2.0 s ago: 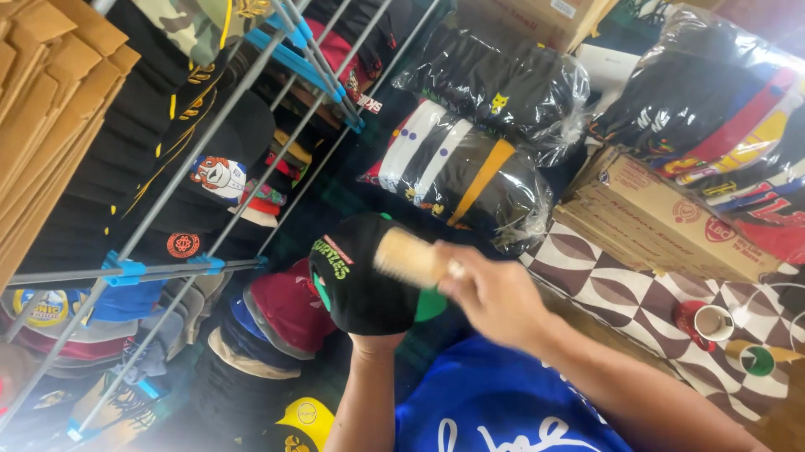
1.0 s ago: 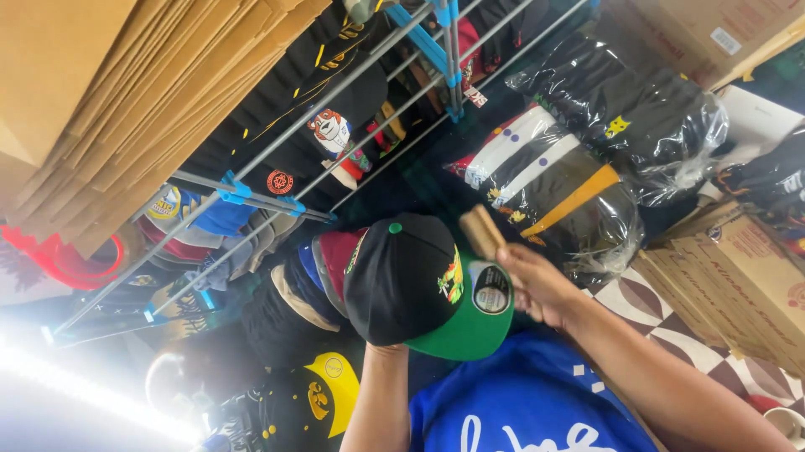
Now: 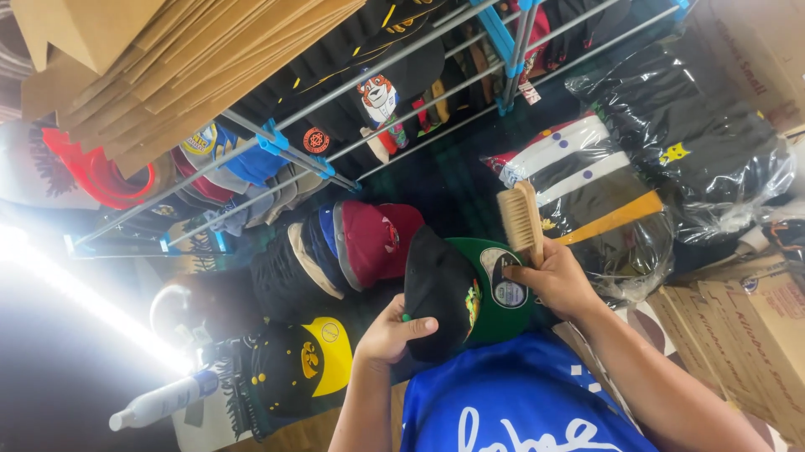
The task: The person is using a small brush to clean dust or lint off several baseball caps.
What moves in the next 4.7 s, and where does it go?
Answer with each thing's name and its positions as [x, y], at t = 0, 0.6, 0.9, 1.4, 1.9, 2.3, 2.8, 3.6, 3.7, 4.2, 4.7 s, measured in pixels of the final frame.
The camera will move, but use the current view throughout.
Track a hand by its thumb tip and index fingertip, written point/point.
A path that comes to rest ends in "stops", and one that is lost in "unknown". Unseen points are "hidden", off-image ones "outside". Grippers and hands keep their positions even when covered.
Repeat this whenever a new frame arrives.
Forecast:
black cap with green brim: [463, 293] [407, 282] [414, 283] [432, 278] [469, 219] [484, 203] [639, 29] [459, 48] [452, 52] [451, 48] [444, 56]
wooden hand brush: [525, 229] [491, 250] [500, 260] stops
left hand: [445, 320]/[447, 301] [394, 300]/[390, 296] [387, 300]/[386, 288] [399, 286]/[393, 264] [435, 268]/[431, 246] [451, 257]/[450, 241] [461, 286]/[457, 266] [470, 317]/[460, 301] [470, 317]/[459, 301] [470, 316]/[457, 299] [380, 251]/[341, 245]
right hand: [501, 269]/[509, 256] [509, 279]/[498, 255] [498, 231]/[468, 245] [474, 305]/[472, 282] [502, 237]/[505, 215] [527, 231]/[529, 206] [659, 85]/[673, 63] [511, 63]/[484, 45] [475, 35]/[463, 40] [469, 12]/[472, 19] [487, 239]/[494, 231]

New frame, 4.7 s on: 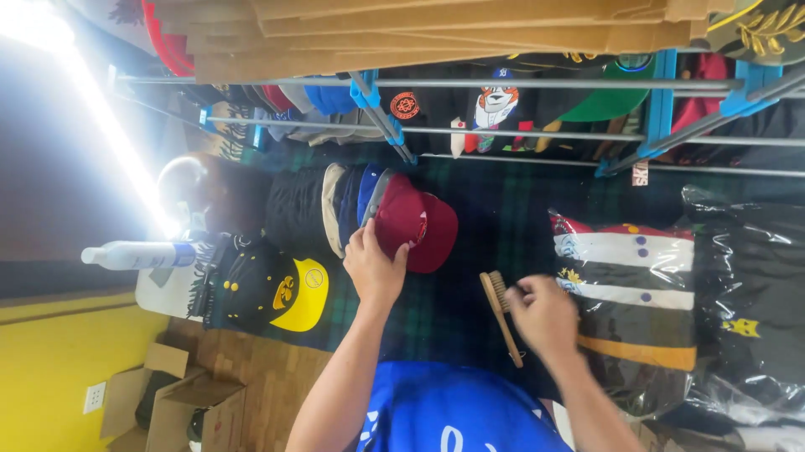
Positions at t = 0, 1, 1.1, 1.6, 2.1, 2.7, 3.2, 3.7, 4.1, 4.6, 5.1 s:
wooden hand brush: [501, 314] [501, 289] [489, 290] [450, 306] [514, 298] [476, 331] [374, 263] [376, 281] [369, 289] [413, 317] [426, 309]
maroon Stitch cap: [413, 226] [436, 260] [424, 263] [395, 249] [415, 259] [380, 243] [437, 268] [427, 249] [430, 237] [423, 257] [409, 273]
left hand: [406, 246]/[372, 219] [333, 257]/[332, 235] [367, 305]/[376, 269] [331, 268]/[360, 260] [329, 266]/[383, 258] [278, 265]/[327, 236] [348, 324]/[405, 264] [315, 284]/[405, 274] [332, 274]/[384, 265] [354, 278]/[376, 250] [322, 267]/[357, 272]
right hand: [511, 291]/[521, 287] [469, 298]/[478, 295] [455, 302]/[465, 300] [459, 326]/[471, 313] [530, 315]/[542, 299] [489, 346]/[507, 346] [390, 296]/[387, 267] [389, 312]/[388, 287] [385, 321]/[383, 308] [437, 334]/[432, 318] [444, 335]/[437, 322]

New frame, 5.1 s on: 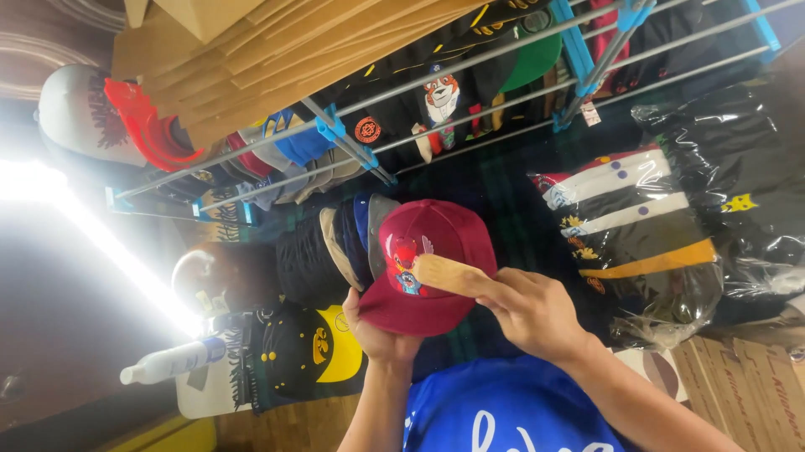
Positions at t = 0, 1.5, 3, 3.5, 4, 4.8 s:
wooden hand brush: [457, 277] [516, 248] [503, 233] [447, 286] [445, 255] [496, 227]
maroon Stitch cap: [430, 261] [413, 256] [429, 273] [417, 267] [422, 279] [426, 271]
left hand: [351, 279]/[383, 273] [435, 299]/[402, 255] [450, 278]/[453, 297] [460, 282]/[455, 306] [487, 315]/[480, 313] [458, 269]/[446, 257]
right hand: [482, 295]/[471, 287] [506, 292]/[509, 267] [519, 255]/[530, 222] [465, 312]/[485, 303] [463, 277]/[489, 273] [514, 248]/[529, 251]

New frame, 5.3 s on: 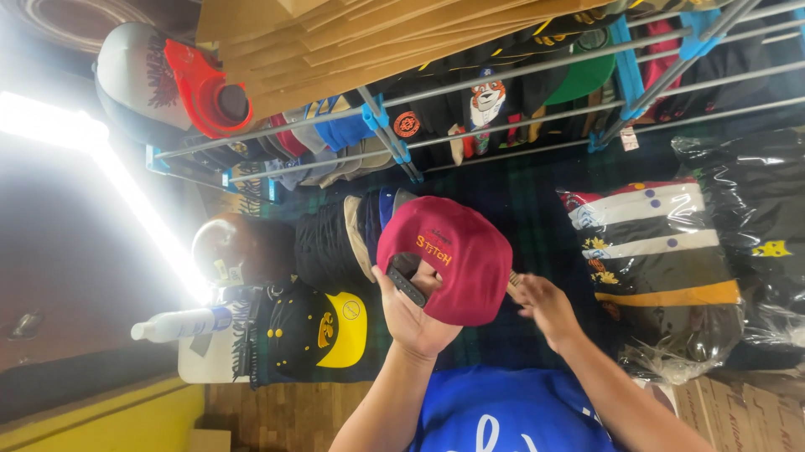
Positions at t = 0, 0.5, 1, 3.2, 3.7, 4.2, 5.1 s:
maroon Stitch cap: [447, 259] [477, 255] [493, 248] [750, 29] [583, 62] [590, 64] [590, 64]
gray cap with red splatter: [405, 198] [405, 198] [405, 198] [405, 198] [405, 198] [405, 198] [441, 248]
left hand: [368, 261]/[434, 249] [411, 255]/[388, 248] [454, 287]/[466, 258] unknown
right hand: [527, 279]/[520, 279] [522, 277]/[522, 263] [526, 292]/[543, 278] [752, 56]/[764, 41] outside unknown

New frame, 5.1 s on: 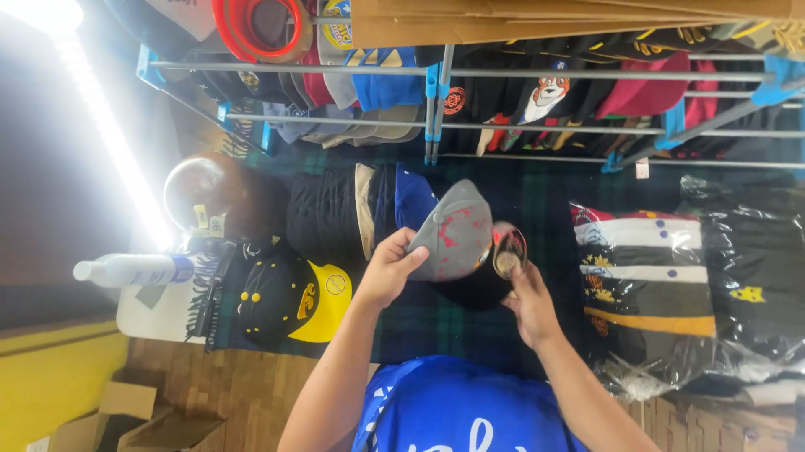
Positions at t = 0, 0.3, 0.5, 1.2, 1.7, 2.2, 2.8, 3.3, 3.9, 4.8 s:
wooden hand brush: [507, 260] [513, 264] [516, 267] [529, 277] [478, 277] [509, 258] [492, 287] [515, 274] [577, 222] [564, 225]
gray cap with red splatter: [459, 241] [468, 244] [455, 248] [432, 239] [455, 250] [464, 265] [447, 262] [465, 262] [488, 296] [506, 295]
left hand: [429, 247]/[426, 251] [386, 233]/[387, 223] [434, 289]/[437, 257] [413, 266]/[434, 249] [498, 329]/[458, 276] [482, 338]/[463, 285] [460, 339]/[433, 281] [460, 341]/[458, 308] [465, 328]/[475, 328] [487, 344]/[477, 334]
right hand: [511, 271]/[514, 264] [504, 283]/[510, 274] [493, 289]/[496, 285] [533, 315]/[533, 301] [504, 303]/[512, 284] [531, 285]/[512, 295] [513, 291]/[506, 316] [533, 282]/[526, 307] [594, 253]/[618, 260] [598, 245]/[573, 272]

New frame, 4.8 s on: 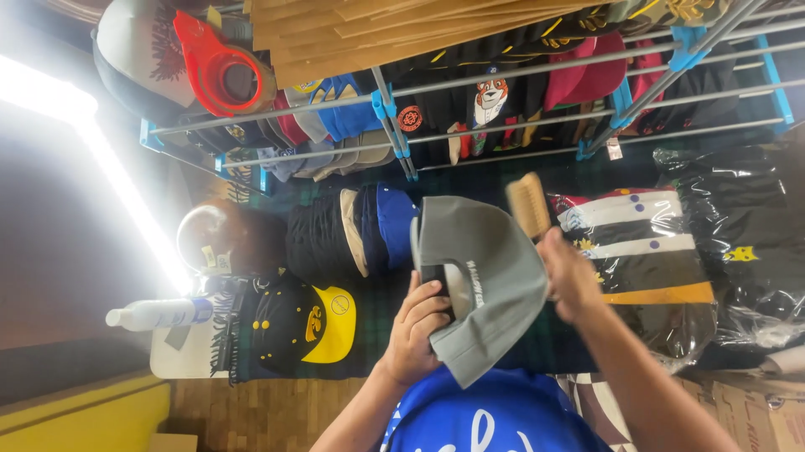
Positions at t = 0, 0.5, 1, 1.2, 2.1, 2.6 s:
wooden hand brush: [532, 211] [533, 239] [493, 239] [444, 319] [457, 299] [484, 301]
gray cap with red splatter: [478, 282] [437, 269] [425, 255] [401, 243] [421, 239] [445, 230]
left hand: [458, 328]/[447, 319] [420, 323]/[420, 304] [444, 305]/[420, 274] [447, 305]/[450, 314] [463, 339]/[427, 264] [500, 313]/[455, 278]
right hand: [562, 224]/[545, 254] [549, 255]/[521, 292] [508, 265]/[509, 289] [473, 334]/[497, 345] [482, 318]/[496, 326] [505, 322]/[502, 316]

